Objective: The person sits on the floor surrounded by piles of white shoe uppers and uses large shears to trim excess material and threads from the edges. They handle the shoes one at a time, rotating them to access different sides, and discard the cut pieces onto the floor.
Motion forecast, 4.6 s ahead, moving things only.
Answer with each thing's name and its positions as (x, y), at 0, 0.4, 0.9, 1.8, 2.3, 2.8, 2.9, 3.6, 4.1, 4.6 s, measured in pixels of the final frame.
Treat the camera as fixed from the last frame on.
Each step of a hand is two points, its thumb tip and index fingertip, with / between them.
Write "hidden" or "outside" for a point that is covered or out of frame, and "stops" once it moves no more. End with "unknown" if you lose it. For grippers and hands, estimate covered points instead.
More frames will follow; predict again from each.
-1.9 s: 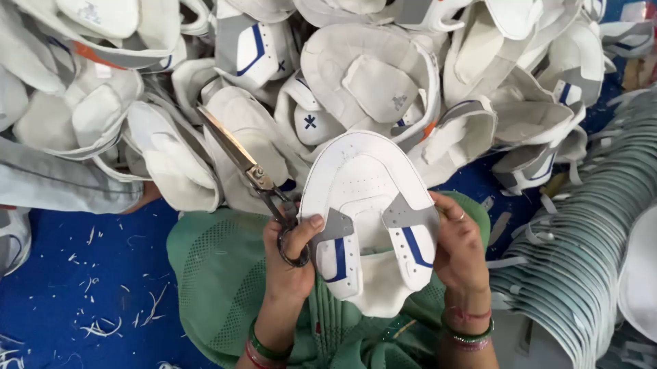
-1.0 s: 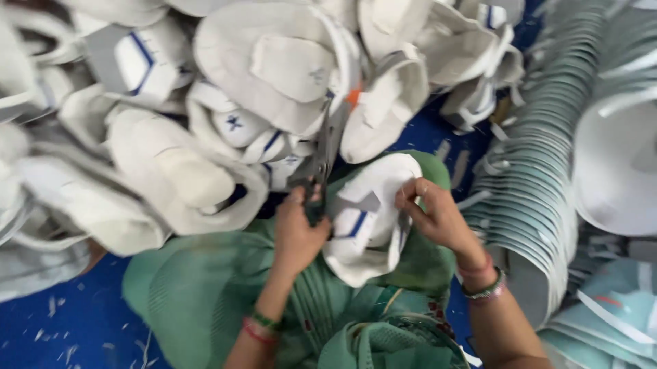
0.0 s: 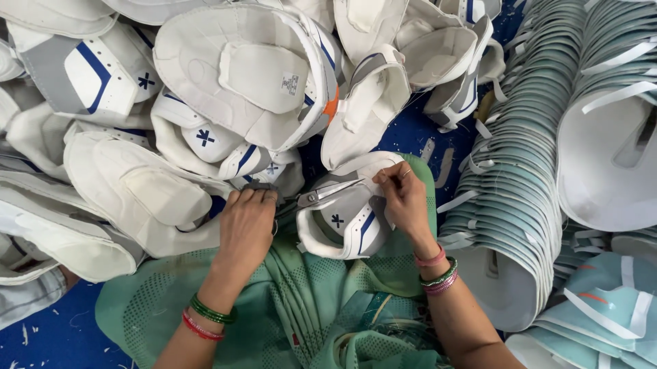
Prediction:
large metal shears: (306, 199) (298, 190) (310, 208) (228, 246) outside (42, 367) (170, 289) (232, 215) (227, 209) (347, 262)
white shoe upper with grey and blue trim: (349, 205) (349, 207) (346, 207) (377, 197) (204, 327) hidden hidden hidden hidden hidden
white shoe upper with grey and blue trim: (246, 77) (246, 77) (246, 77) (246, 77) (246, 77) (246, 77) (246, 77) (308, 154) (402, 177) (427, 176)
left hand: (262, 213)/(272, 195) (257, 219)/(264, 199) (262, 223)/(274, 204) (289, 270)/(254, 242) outside (120, 345)/(86, 356) (214, 296)/(189, 294) (257, 261)/(252, 247) (249, 242)/(247, 233) (359, 310)/(356, 293)
right hand: (383, 176)/(383, 178) (388, 185)/(383, 175) (373, 185)/(371, 183) (388, 225)/(383, 211) (373, 218)/(355, 205) (388, 317)/(359, 299) (357, 301)/(330, 282) (356, 185)/(344, 185) (445, 197)/(432, 181) (468, 217)/(454, 208)

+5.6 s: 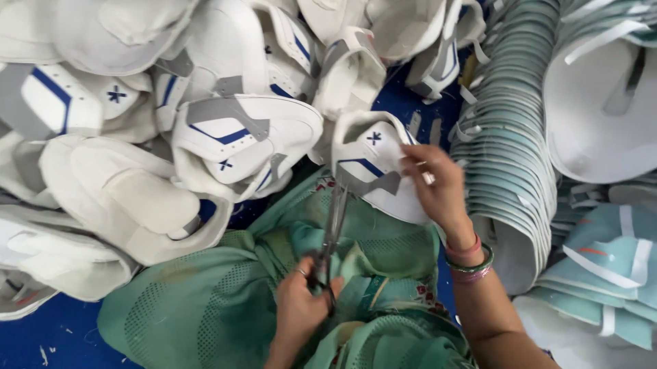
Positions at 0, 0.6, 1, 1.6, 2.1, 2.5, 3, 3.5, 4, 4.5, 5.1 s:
large metal shears: (328, 246) (342, 211) (333, 212) (340, 203) (344, 195) (341, 212) (336, 211) (316, 223) (233, 225) (303, 251) (293, 265)
white shoe upper with grey and blue trim: (378, 164) (382, 161) (385, 164) (388, 164) (395, 161) (377, 169) (376, 168) (382, 165) (333, 191) (341, 165) (304, 171)
left hand: (338, 279)/(322, 260) (308, 231)/(308, 214) (302, 246)/(298, 225) (306, 231)/(304, 210) (313, 228)/(310, 206) (305, 236)/(305, 213) (300, 236)/(302, 224) (314, 261)/(300, 241) (317, 263)/(303, 224) (326, 271)/(312, 261) (267, 310)/(252, 277)
right hand: (403, 169)/(402, 155) (406, 179)/(406, 176) (429, 159)/(429, 145) (414, 165)/(412, 166) (451, 156)/(454, 136) (407, 185)/(409, 181) (450, 158)/(444, 157) (368, 182)/(371, 153) (386, 220)/(379, 178) (389, 173)/(381, 161) (381, 139)/(362, 128)

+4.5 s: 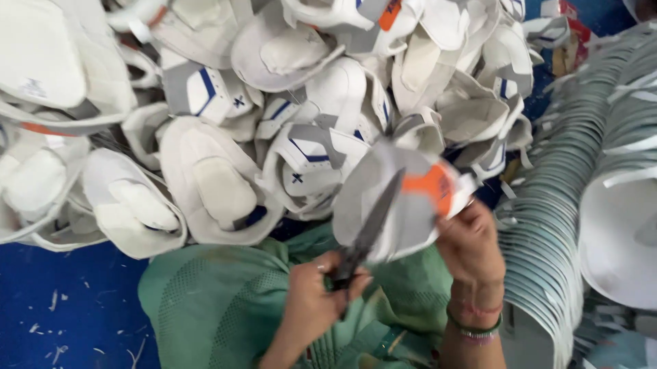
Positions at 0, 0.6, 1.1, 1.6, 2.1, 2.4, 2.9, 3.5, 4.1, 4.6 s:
large metal shears: (351, 261) (331, 275) (333, 280) (373, 285) (362, 269) (360, 276) (365, 284) (370, 281) stops
white shoe upper with grey and blue trim: (398, 203) (365, 198) (358, 182) (356, 181) (372, 174) (390, 170) (364, 203) (394, 182) (396, 202) (399, 198)
left hand: (367, 284)/(355, 273) (294, 308)/(292, 272) (301, 325)/(296, 282) (320, 327)/(317, 293) (326, 324)/(318, 274) (322, 332)/(323, 295) (332, 342)/(329, 304) (339, 342)/(338, 299) (337, 345)/(342, 312) (345, 345)/(342, 294)
right hand: (445, 219)/(440, 207) (447, 189)/(432, 177) (439, 192)/(424, 180) (441, 192)/(416, 159) (453, 206)/(438, 184) (451, 214)/(445, 200) (454, 215)/(433, 193) (437, 238)/(434, 198) (457, 261)/(432, 221) (430, 261)/(423, 225)

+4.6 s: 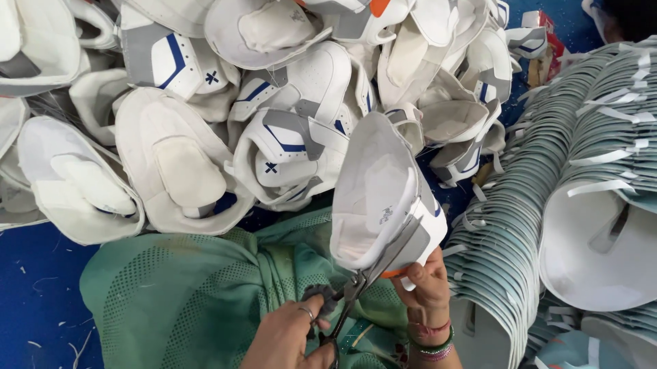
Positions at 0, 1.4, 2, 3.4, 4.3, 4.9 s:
large metal shears: (356, 284) (361, 294) (361, 293) (329, 272) (353, 300) (343, 301)
white shoe upper with grey and blue trim: (386, 200) (384, 199) (402, 187) (441, 230) (399, 228) (391, 232)
left hand: (325, 351)/(323, 298) (327, 363)/(329, 316) (328, 358)/(335, 319) (309, 330)/(304, 279) (328, 357)/(341, 334) (327, 353)/(337, 326)
right hand: (416, 267)/(410, 229) (408, 278)/(397, 228) (391, 270)/(390, 233) (418, 254)/(421, 218) (394, 287)/(383, 240) (395, 292)/(378, 254)

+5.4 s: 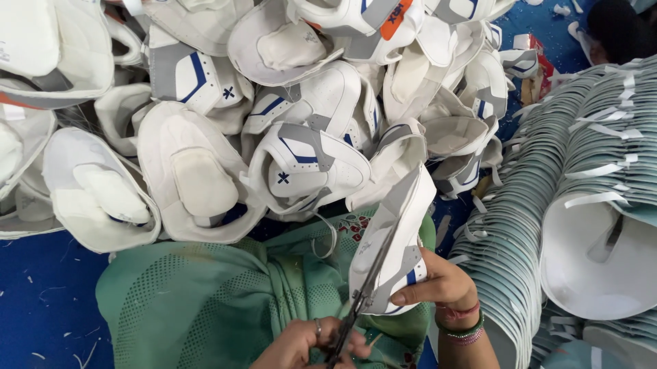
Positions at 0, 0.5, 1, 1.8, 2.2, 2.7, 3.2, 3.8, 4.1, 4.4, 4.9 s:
large metal shears: (359, 302) (352, 301) (335, 297) (295, 254) (345, 248) (347, 282) (364, 301) (358, 305) (361, 300) (366, 307) (294, 239)
white shoe upper with grey and blue trim: (393, 244) (392, 247) (399, 240) (397, 227) (371, 223) (461, 192) (438, 188) (442, 185) (441, 185) (440, 202) (384, 252)
left hand: (346, 358)/(357, 340) (337, 348)/(351, 335) (323, 354)/(337, 335) (342, 303)/(325, 258) (380, 275)/(369, 261) (374, 314)/(373, 301) (355, 330)/(379, 332) (346, 345)/(369, 341) (364, 362)/(358, 345) (372, 359)/(368, 343) (341, 280)/(331, 262)
right hand: (400, 302)/(379, 261) (394, 303)/(378, 279) (402, 294)/(392, 278) (399, 277)/(391, 262) (407, 230)/(402, 209) (461, 202)/(478, 166) (435, 199)/(443, 159) (435, 201)/(445, 160) (428, 211)/(438, 163) (460, 224)/(468, 163) (426, 255)/(401, 241)

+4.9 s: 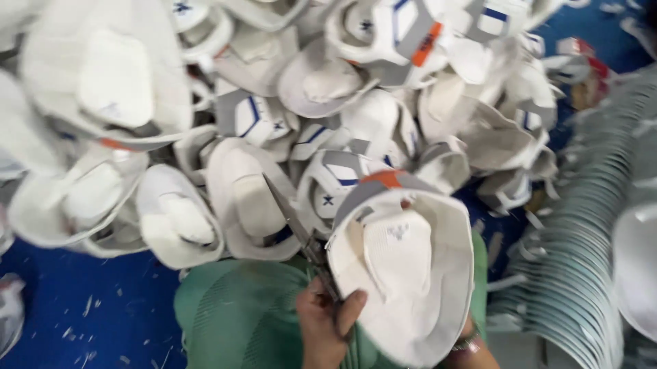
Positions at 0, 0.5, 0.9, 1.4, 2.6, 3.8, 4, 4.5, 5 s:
large metal shears: (313, 251) outside (295, 277) (359, 257) (366, 298) (403, 312) (400, 305) (419, 298) (372, 298)
white shoe upper with grey and blue trim: (339, 184) (339, 184) (386, 231) (443, 245) (443, 248) (437, 243) (442, 245) (430, 244) (435, 245)
left hand: (358, 292)/(349, 274) outside (315, 302)/(310, 292) (357, 290)/(356, 280) (378, 331)/(379, 324) (391, 355)/(396, 355) (388, 353)/(398, 353) (398, 335)/(405, 343) (388, 340)/(388, 325)
right hand: (447, 268)/(421, 253) (358, 237)/(351, 226) (379, 258)/(400, 261) (428, 288)/(450, 288) (502, 268)/(505, 261) (504, 264)/(501, 263) (483, 260)/(496, 244) (457, 264)/(461, 264) (423, 267)/(433, 244)

